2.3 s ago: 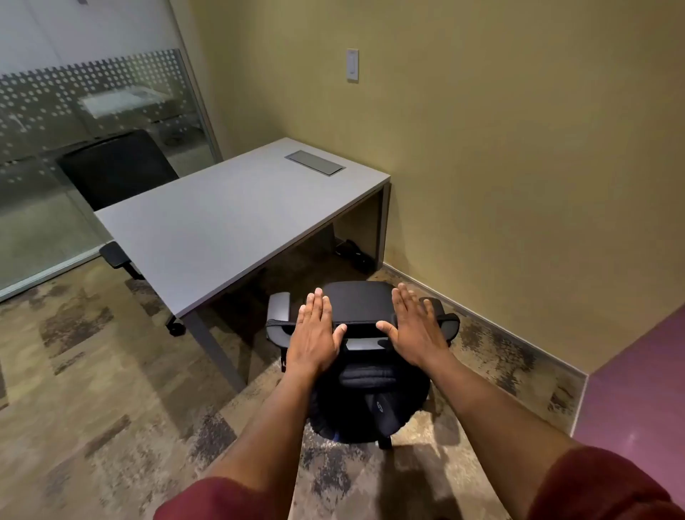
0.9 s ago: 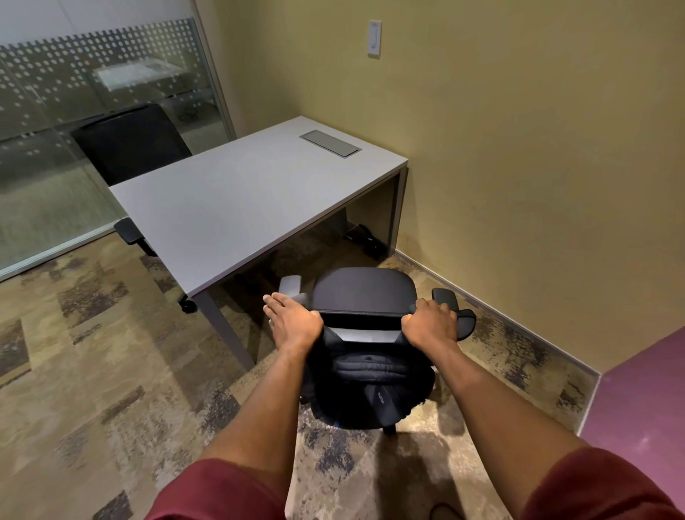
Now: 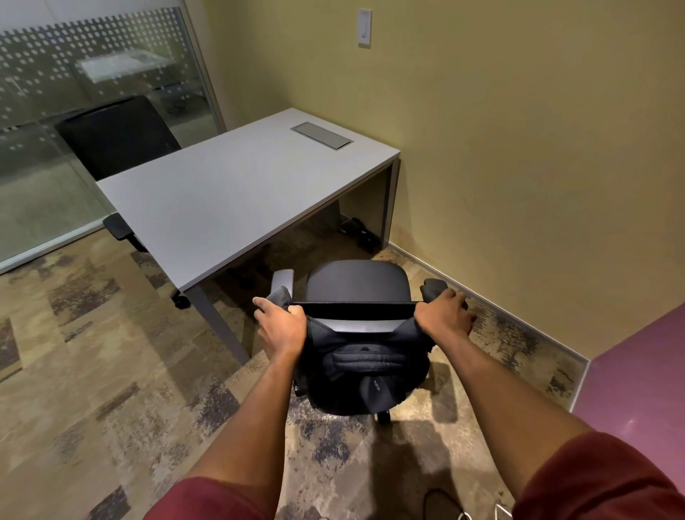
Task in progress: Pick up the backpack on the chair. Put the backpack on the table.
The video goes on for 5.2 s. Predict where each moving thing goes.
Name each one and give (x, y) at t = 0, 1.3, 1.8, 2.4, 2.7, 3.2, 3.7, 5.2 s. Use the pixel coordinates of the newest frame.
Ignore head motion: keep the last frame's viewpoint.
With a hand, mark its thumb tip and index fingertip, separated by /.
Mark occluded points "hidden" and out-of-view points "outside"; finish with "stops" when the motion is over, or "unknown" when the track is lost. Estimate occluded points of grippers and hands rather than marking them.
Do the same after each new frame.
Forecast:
black backpack: (362, 370) (383, 404) (433, 431) (533, 413) (585, 393) (609, 334) (563, 247) (535, 144)
left hand: (290, 308)/(253, 301) (292, 357)/(264, 361) (347, 348)/(329, 344) (475, 355)/(485, 341) (538, 326)/(560, 313) (565, 253)/(585, 240) (559, 194)/(552, 187) (508, 122)/(499, 120)
right hand: (426, 307)/(452, 297) (459, 331)/(484, 333) (501, 333)/(530, 331) (615, 295)/(651, 295) (658, 282)/(674, 283) (639, 278)/(644, 258) (602, 199)/(607, 191) (528, 113)/(518, 111)

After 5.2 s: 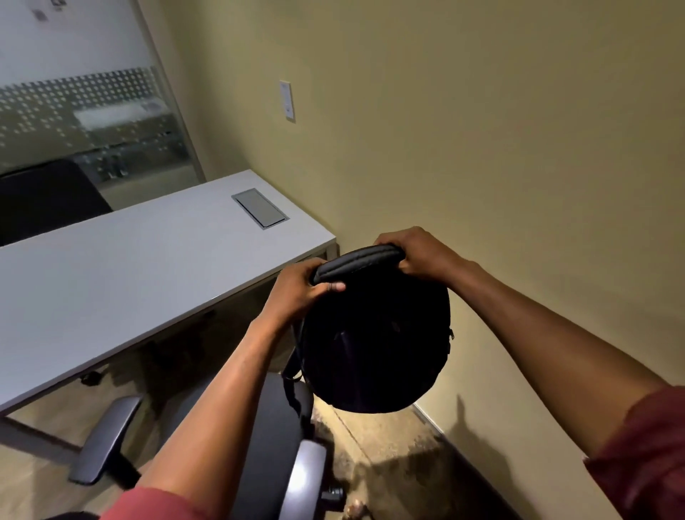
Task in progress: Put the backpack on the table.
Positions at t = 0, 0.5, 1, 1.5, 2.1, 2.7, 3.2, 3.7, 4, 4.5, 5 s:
black backpack: (375, 335) (329, 279) (291, 228) (265, 174) (278, 181) (283, 187) (291, 186) (289, 186) (286, 182) (287, 172) (287, 172)
left hand: (346, 283)/(338, 276) (302, 210)/(301, 215) (261, 163)/(269, 156) (281, 145)/(250, 116) (274, 182)/(260, 163) (254, 192)/(246, 183) (282, 206)/(271, 194) (277, 207)/(262, 195) (271, 209)/(254, 198) (264, 234)/(243, 221) (256, 267)/(229, 256)
right hand: (397, 262)/(377, 259) (343, 193)/(348, 178) (258, 139)/(266, 143) (257, 101)/(257, 94) (283, 116)/(281, 104) (289, 119)/(291, 108) (291, 118)/(290, 107) (280, 119)/(280, 107) (278, 132)/(279, 117) (281, 172)/(282, 156) (285, 225)/(287, 206)

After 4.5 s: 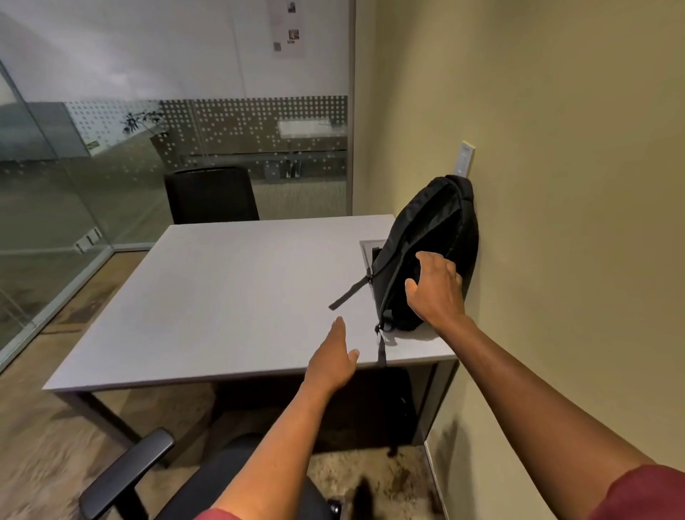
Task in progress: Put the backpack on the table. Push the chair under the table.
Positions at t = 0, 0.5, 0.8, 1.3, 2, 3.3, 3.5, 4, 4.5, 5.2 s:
black office chair: (219, 488) (219, 488) (219, 488) (219, 488) outside outside outside outside outside outside
left hand: (355, 348)/(338, 317) (312, 423)/(288, 382) (269, 492)/(236, 441) outside outside outside outside outside outside outside/(123, 498)
right hand: (410, 281)/(421, 256) (378, 384)/(393, 349) (344, 451)/(361, 401) outside outside outside outside outside outside outside/(257, 483)

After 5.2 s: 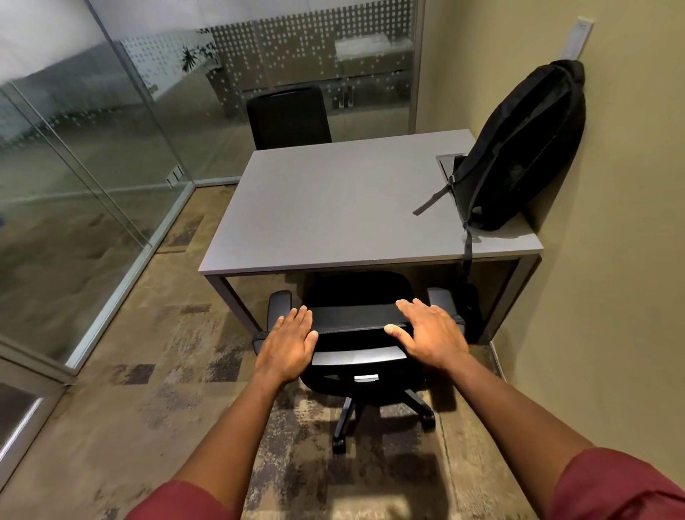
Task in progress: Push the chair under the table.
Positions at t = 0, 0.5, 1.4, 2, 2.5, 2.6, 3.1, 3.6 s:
black office chair: (362, 343) (358, 313) (341, 271) (343, 268) (350, 271) stops
left hand: (312, 330)/(307, 309) (313, 294)/(308, 275) (307, 235)/(302, 218) (310, 231)/(307, 217) (318, 230)/(314, 214) (324, 231)/(320, 215) (326, 231)/(321, 216) (325, 211)/(316, 189)
right hand: (387, 323)/(400, 302) (381, 287)/(392, 268) (361, 230)/(373, 220) (369, 225)/(378, 219) (360, 225)/(370, 217) (359, 226)/(371, 218) (359, 223)/(372, 218) (360, 213)/(374, 196)

